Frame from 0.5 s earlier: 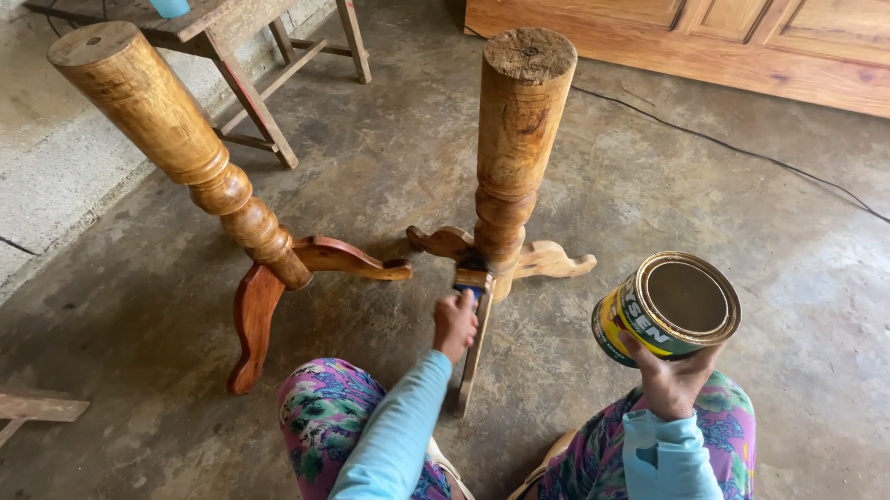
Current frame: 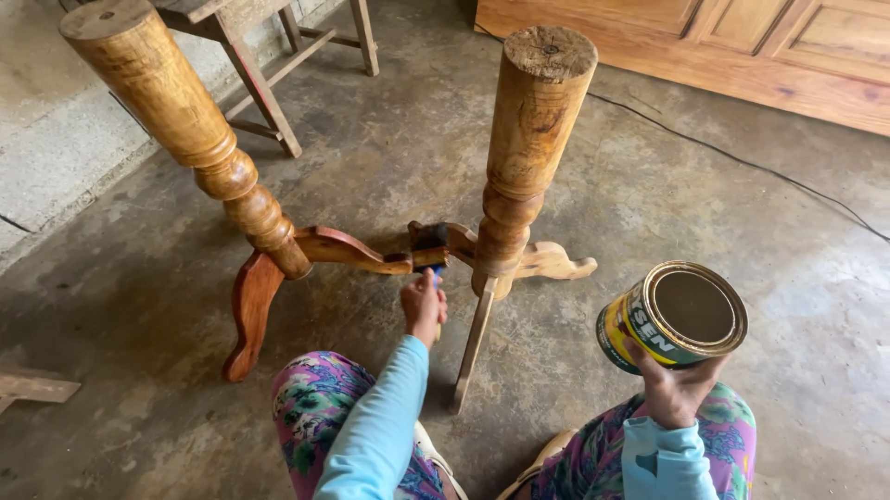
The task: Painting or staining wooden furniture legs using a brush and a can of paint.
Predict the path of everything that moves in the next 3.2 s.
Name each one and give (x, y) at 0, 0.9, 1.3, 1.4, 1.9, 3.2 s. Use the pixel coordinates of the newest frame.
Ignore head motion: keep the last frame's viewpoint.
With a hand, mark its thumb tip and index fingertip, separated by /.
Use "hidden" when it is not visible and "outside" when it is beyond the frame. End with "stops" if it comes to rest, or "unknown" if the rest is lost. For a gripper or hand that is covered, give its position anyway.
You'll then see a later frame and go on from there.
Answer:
blue-handled paintbrush: (428, 257) (417, 255) (517, 301) (487, 281) (506, 297) (478, 270)
left hand: (433, 270)/(445, 284) (423, 265)/(431, 284) (504, 308)/(497, 329) (480, 293)/(480, 312) (492, 299)/(484, 319) (472, 284)/(478, 302)

